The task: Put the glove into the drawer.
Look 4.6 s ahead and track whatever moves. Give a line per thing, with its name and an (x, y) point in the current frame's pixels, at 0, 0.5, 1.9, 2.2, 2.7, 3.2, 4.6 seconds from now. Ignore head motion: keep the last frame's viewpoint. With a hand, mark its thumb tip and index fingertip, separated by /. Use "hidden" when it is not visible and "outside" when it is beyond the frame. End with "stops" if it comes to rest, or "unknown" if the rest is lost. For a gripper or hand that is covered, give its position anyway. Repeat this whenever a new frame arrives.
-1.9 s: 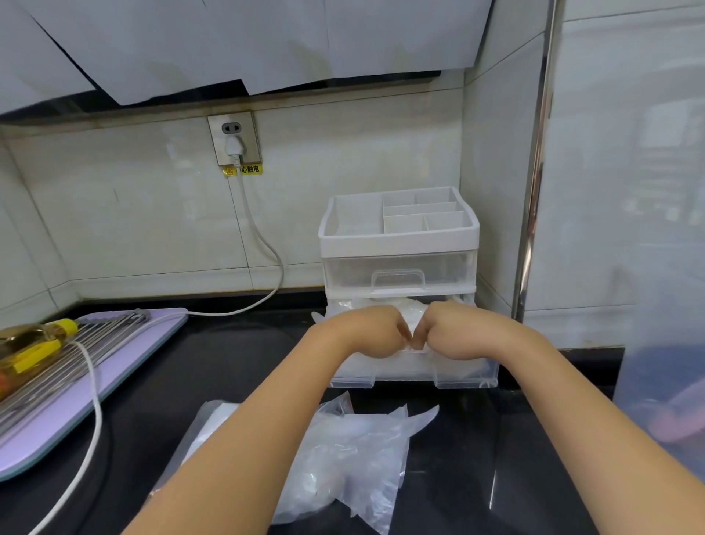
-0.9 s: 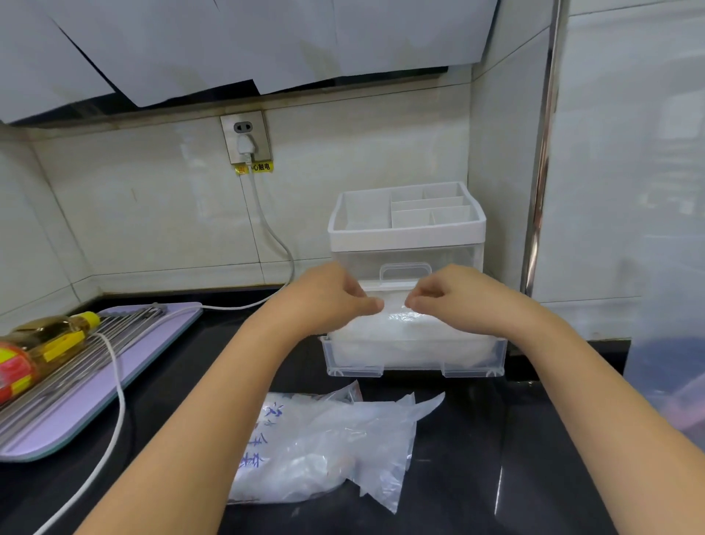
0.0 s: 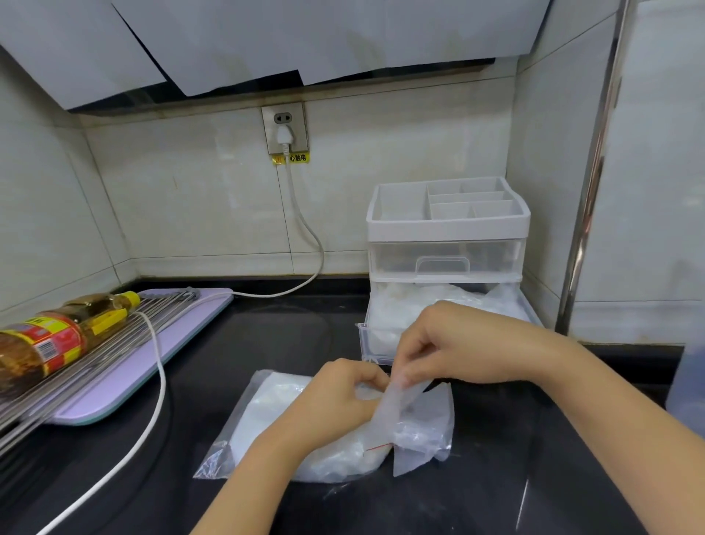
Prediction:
clear plastic glove: (391, 410) (406, 313) (454, 308) (443, 314) (462, 313) (443, 307) (438, 304)
plastic bag of gloves: (289, 430) (307, 434) (370, 420) (370, 420) (370, 420) (370, 420) (298, 429)
left hand: (400, 400)/(405, 399) (368, 354)/(380, 363) (418, 294)/(402, 292) (421, 310)/(410, 303) (446, 300)/(441, 318) (446, 334)/(431, 320) (408, 453)/(406, 419)
right hand: (389, 382)/(387, 391) (441, 230)/(428, 254) (529, 278)/(520, 263) (494, 306)/(478, 316) (476, 320)/(482, 332) (480, 318)/(461, 328) (428, 416)/(395, 390)

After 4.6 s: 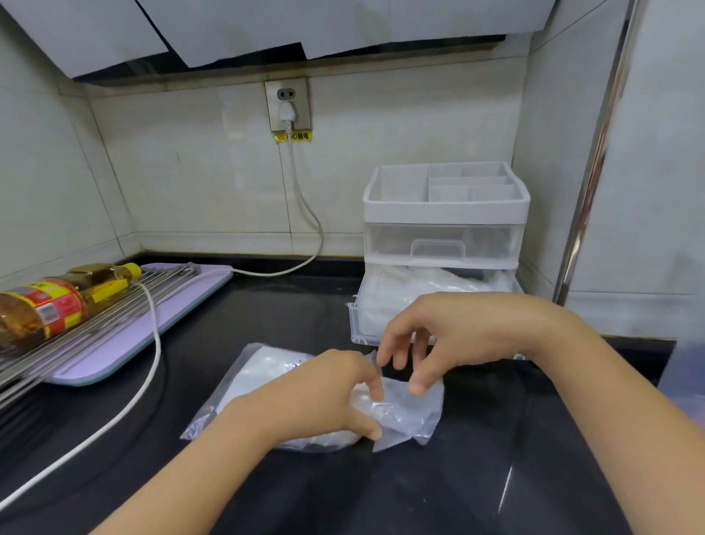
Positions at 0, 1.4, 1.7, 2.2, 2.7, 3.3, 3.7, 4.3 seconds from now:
clear plastic glove: (408, 410) (449, 290) (435, 283) (445, 273) (433, 298) (456, 292) (437, 296) (432, 293)
plastic bag of gloves: (275, 397) (335, 398) stops
left hand: (386, 429)/(388, 398) (336, 325)/(348, 307) (450, 295)/(442, 274) (413, 242)/(393, 252) (421, 285)/(407, 281) (444, 301)/(454, 311) (438, 320)/(418, 309) (412, 282)/(408, 289)
right hand: (406, 393)/(376, 367) (468, 199)/(469, 216) (447, 199)/(457, 215) (518, 212)/(515, 221) (467, 290)/(487, 310) (462, 302)/(455, 315) (471, 308)/(457, 320) (469, 299)/(480, 306)

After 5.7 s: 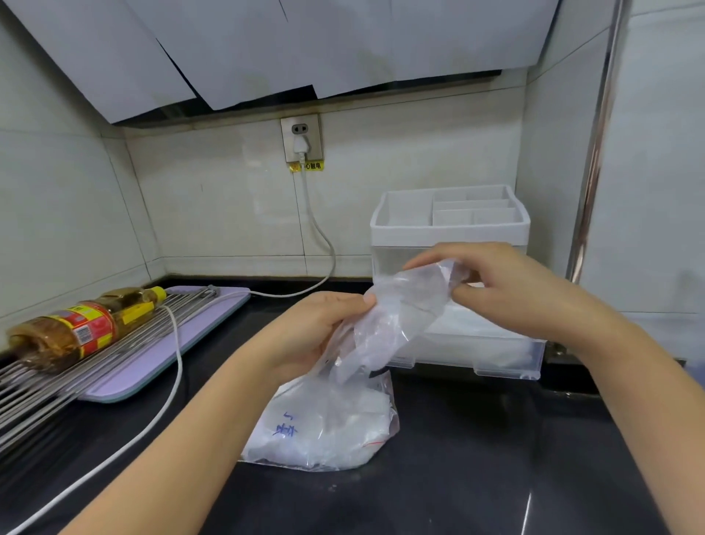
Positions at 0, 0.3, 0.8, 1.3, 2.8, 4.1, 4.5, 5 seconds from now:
clear plastic glove: (386, 320) (397, 314) (440, 328) (471, 331) (443, 308) (448, 311) (428, 311) (428, 311)
plastic bag of gloves: (314, 425) (314, 425) (314, 425) (314, 425) (314, 425) (314, 425) (314, 425) (292, 425)
left hand: (374, 303)/(386, 321) (378, 308)/(393, 328) (426, 311)/(416, 293) (444, 362)/(439, 320) (423, 303)/(414, 302) (447, 333)/(430, 310) (405, 278)/(386, 300) (364, 378)/(355, 383)
right hand: (452, 286)/(398, 268) (443, 296)/(409, 259) (424, 252)/(462, 279) (472, 195)/(475, 256) (449, 308)/(481, 339) (484, 321)/(482, 334) (436, 272)/(467, 301) (384, 430)/(370, 403)

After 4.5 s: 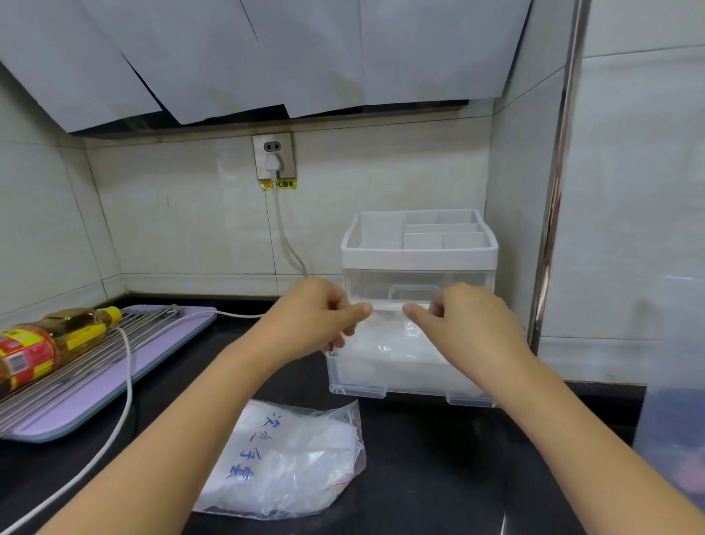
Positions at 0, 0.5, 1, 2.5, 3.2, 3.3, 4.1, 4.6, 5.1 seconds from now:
clear plastic glove: hidden hidden hidden (303, 394) (398, 315) (400, 316) (415, 340) (403, 334) (399, 337)
plastic bag of gloves: (275, 461) (240, 473) (232, 470) (295, 441) stops
left hand: (372, 305)/(351, 328) (327, 411)/(318, 417) (319, 447)/(339, 417) (370, 346)/(375, 359) (392, 305)/(374, 302) (396, 314)/(381, 311) (425, 335)/(430, 344) (412, 370)/(391, 351) (369, 345)/(385, 328)
right hand: (403, 299)/(435, 328) (346, 472)/(333, 441) (317, 451)/(320, 489) (394, 336)/(412, 320) (446, 298)/(474, 298) (440, 319)/(449, 321) (456, 340)/(446, 349) (456, 348)/(456, 361) (460, 347)/(458, 360)

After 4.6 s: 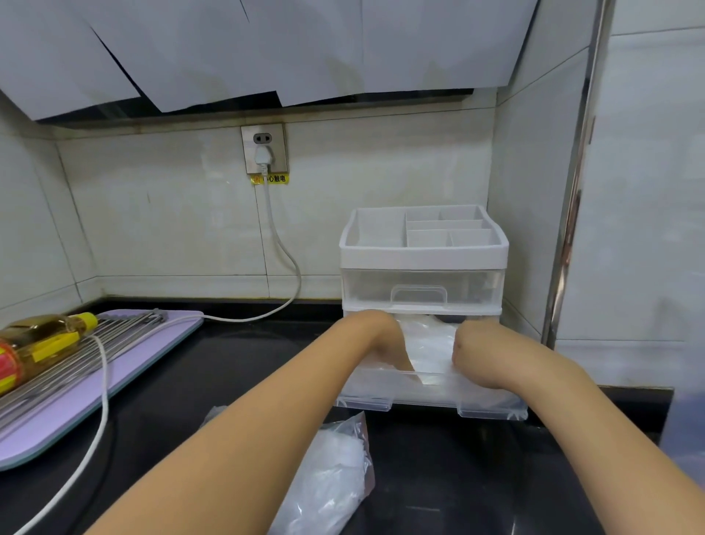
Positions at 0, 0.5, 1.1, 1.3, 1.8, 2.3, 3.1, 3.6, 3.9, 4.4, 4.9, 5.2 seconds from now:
clear plastic glove: (427, 344) (426, 349) (389, 371) (389, 371) (389, 371) (389, 371) (389, 371) hidden hidden hidden hidden hidden
clear plastic glove: hidden hidden hidden hidden hidden hidden (429, 410) (457, 389) (419, 348) (396, 343) (334, 328) (341, 323)
plastic bag of gloves: (314, 477) (314, 477) (314, 477) (314, 477) (236, 508) (243, 509) (248, 524) (277, 477) stops
left hand: (420, 378)/(395, 356) (373, 352)/(389, 332) (381, 348)/(395, 319) (348, 321)/(327, 352) (327, 451)/(340, 438) (338, 480)/(342, 463) (316, 449)/(329, 438) (449, 393)/(441, 376) (404, 297)/(401, 320) (415, 292)/(397, 312) (338, 258)/(344, 284) (331, 262)/(337, 278)
right hand: (467, 353)/(469, 367) (472, 352)/(472, 367) (461, 337)/(463, 350) (410, 325)/(423, 338) (325, 498)/(309, 460) (331, 446)/(329, 456) (493, 304)/(488, 306) (485, 283)/(479, 292) (485, 282)/(473, 312) (446, 314)/(460, 305) (412, 295)/(392, 257) (450, 362)/(410, 299)

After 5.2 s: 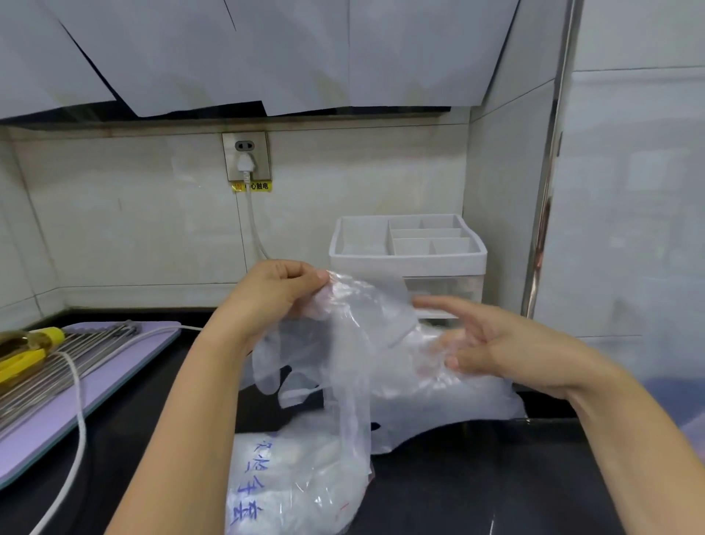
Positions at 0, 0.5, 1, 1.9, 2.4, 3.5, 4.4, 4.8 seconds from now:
clear plastic glove: (336, 331) (361, 338) (392, 324) (411, 347) (413, 352) (413, 351) hidden hidden
clear plastic glove: (441, 397) (444, 491) (444, 491) (444, 491) (444, 491) (441, 522) (405, 331) (412, 335)
left hand: (326, 272)/(332, 288) (367, 263)/(378, 273) (358, 315)/(350, 307) (434, 352)/(424, 364) (403, 351)/(380, 345) outside/(443, 506) (350, 294)/(341, 313) (368, 327)/(361, 332)
right hand: (442, 365)/(403, 306) (424, 318)/(419, 277) (444, 278)/(459, 303) (423, 317)/(420, 325) (447, 349)/(446, 359) (489, 518)/(489, 509) (456, 283)/(484, 316) (455, 316)/(459, 306)

